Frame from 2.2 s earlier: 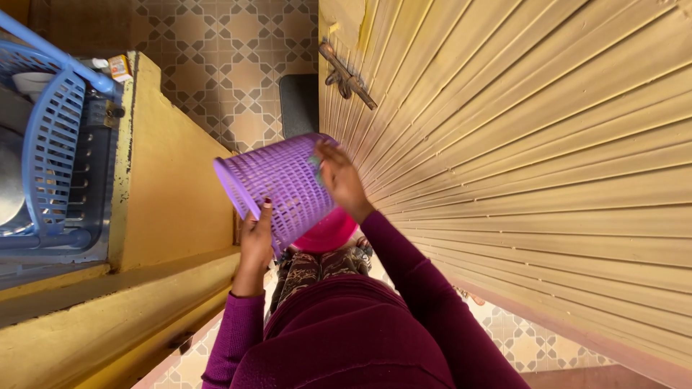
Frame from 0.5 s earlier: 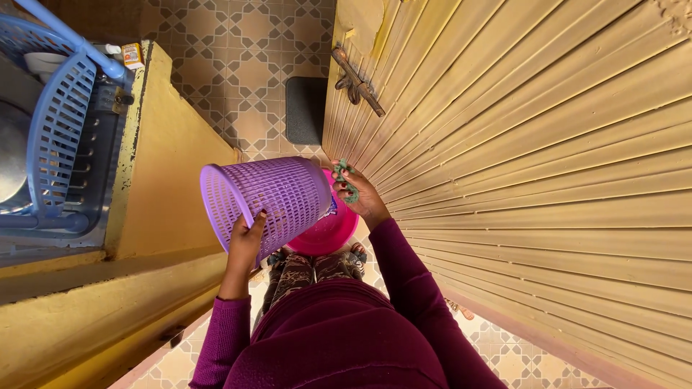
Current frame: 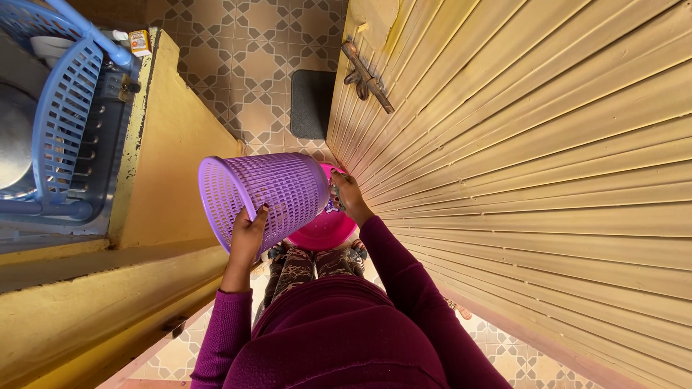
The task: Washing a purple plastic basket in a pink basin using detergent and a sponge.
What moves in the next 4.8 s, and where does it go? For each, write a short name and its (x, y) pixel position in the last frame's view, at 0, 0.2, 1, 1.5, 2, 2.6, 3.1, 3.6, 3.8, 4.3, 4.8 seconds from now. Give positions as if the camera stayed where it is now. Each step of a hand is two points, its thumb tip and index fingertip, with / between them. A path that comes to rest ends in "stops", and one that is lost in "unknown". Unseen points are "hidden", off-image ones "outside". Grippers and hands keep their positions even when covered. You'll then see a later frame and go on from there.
purple plastic basket: (264, 199) (265, 200) (290, 192) (292, 184) (280, 197) (288, 187) (295, 184) (293, 191) (287, 198) (296, 184) (307, 190)
green scouring sponge: (335, 192) (330, 198) (310, 184) (354, 162) (348, 177) (321, 161) (303, 180) (369, 176) (354, 182) (304, 180) (291, 191)
left hand: (265, 208)/(270, 202) (267, 209)/(271, 203) (286, 213)/(293, 210) (294, 218)/(300, 208) (282, 208)/(282, 194) (280, 204)/(282, 190) (291, 206)/(294, 196) (290, 217)/(294, 202) (271, 191)/(280, 183) (280, 196)/(290, 186) (282, 199)/(295, 192)
right hand: (333, 171)/(334, 184) (326, 178)/(323, 189) (312, 186)/(307, 180) (356, 146)/(351, 144) (349, 163)/(346, 151) (324, 161)/(322, 159) (311, 181)/(302, 166) (362, 163)/(359, 147) (350, 167)/(347, 156) (312, 187)/(317, 193) (298, 199)/(301, 193)

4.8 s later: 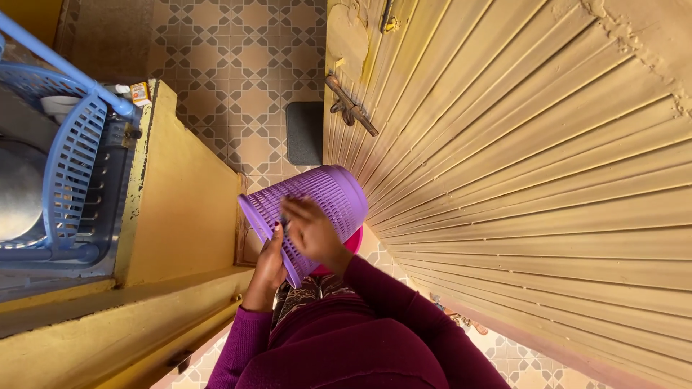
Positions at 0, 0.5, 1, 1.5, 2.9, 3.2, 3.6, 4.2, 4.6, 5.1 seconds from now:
purple plastic basket: (303, 216) (294, 218) (303, 209) (299, 214) (294, 213) (291, 211) (293, 204) (295, 207) (286, 210) (288, 206)
green scouring sponge: (285, 218) (364, 197) (288, 217) (307, 207) (365, 206) (367, 186) (286, 216) (293, 214) (335, 195) (324, 199)
left hand: (278, 226)/(292, 219) (308, 269)/(312, 261) (287, 245)/(288, 226) (293, 250)/(292, 233) (272, 247)/(271, 227) (267, 247)/(266, 227) (280, 237)/(279, 218) (280, 238)/(282, 220) (277, 238)/(280, 221) (273, 235)/(281, 221)
right hand: (292, 225)/(295, 220) (362, 181)/(357, 172) (298, 235)/(290, 215) (306, 213)/(307, 188) (366, 185)/(352, 183) (371, 185)/(367, 176) (285, 230)/(279, 210) (298, 217)/(288, 200) (337, 192)/(337, 172) (327, 197)/(325, 176)

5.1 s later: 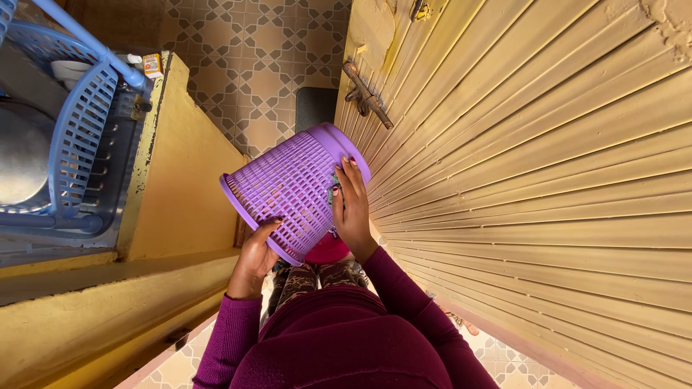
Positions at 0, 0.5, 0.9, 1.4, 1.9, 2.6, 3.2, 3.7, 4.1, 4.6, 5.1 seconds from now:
purple plastic basket: (295, 192) (301, 200) (301, 203) (302, 199) (295, 190) (288, 194) (295, 195) (275, 196) (261, 206) (268, 215) (279, 224)
green scouring sponge: (333, 189) (329, 188) (330, 186) (333, 185) (301, 194) (329, 165) (348, 156) (358, 177) (345, 186) (306, 200) (314, 214)
left hand: (278, 221)/(287, 207) (288, 223)/(299, 210) (284, 218)/(293, 212) (281, 216)/(293, 210) (282, 220)/(290, 209) (292, 223)/(296, 207) (295, 236)/(296, 221) (281, 231)/(279, 217) (276, 237)/(277, 224) (289, 240)/(294, 232) (294, 224)/(301, 200)
right hand: (337, 187)/(337, 165) (333, 187)/(333, 166) (334, 185)/(334, 165) (338, 182)/(336, 164) (306, 199)/(297, 178) (334, 160)/(328, 147) (354, 151)/(351, 145) (360, 166)/(346, 156) (333, 169)/(338, 184) (296, 197)/(299, 187) (308, 216)/(302, 196)

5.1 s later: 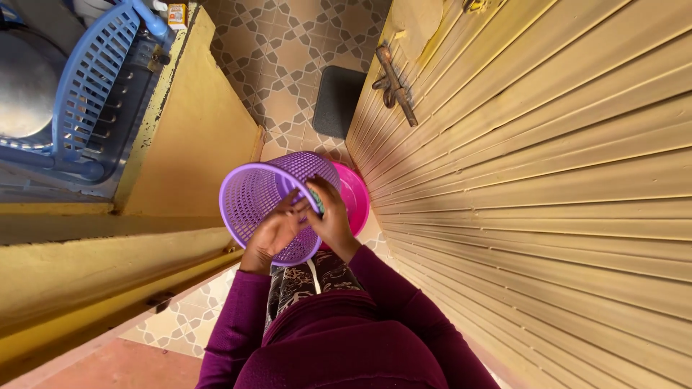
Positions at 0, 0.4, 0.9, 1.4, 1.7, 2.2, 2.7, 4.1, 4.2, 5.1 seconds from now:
purple plastic basket: (279, 205) (302, 198) (301, 194) (308, 203) (322, 218) (336, 209) (329, 204) (317, 193) (319, 197) (330, 196)
green scouring sponge: (317, 201) (329, 199) (337, 183) (345, 166) (295, 206) (313, 210) (310, 212) (323, 193) (307, 215) (311, 203)
left hand: (294, 209)/(306, 184) (305, 212)/(307, 195) (308, 217)/(311, 200) (320, 220)/(318, 208) (298, 210)/(313, 212) (305, 210)/(324, 205) (307, 218)/(319, 213) (310, 215)/(314, 204) (305, 214)/(312, 203) (317, 241)/(323, 233)
right hand: (310, 202)/(308, 180) (335, 187)/(336, 169) (344, 171)/(339, 147) (349, 153)/(349, 147) (298, 199)/(291, 196) (312, 203)/(307, 198) (318, 214)/(314, 198) (328, 200)/(321, 182) (317, 219)/(308, 203) (297, 205)/(302, 175)

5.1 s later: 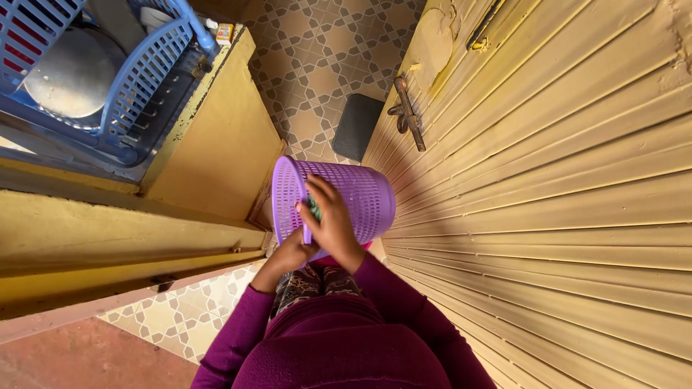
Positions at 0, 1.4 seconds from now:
purple plastic basket: (333, 206) (316, 194)
left hand: (315, 249)/(323, 243) (299, 211)/(310, 200)
right hand: (300, 208)/(308, 181) (324, 199)/(322, 173)

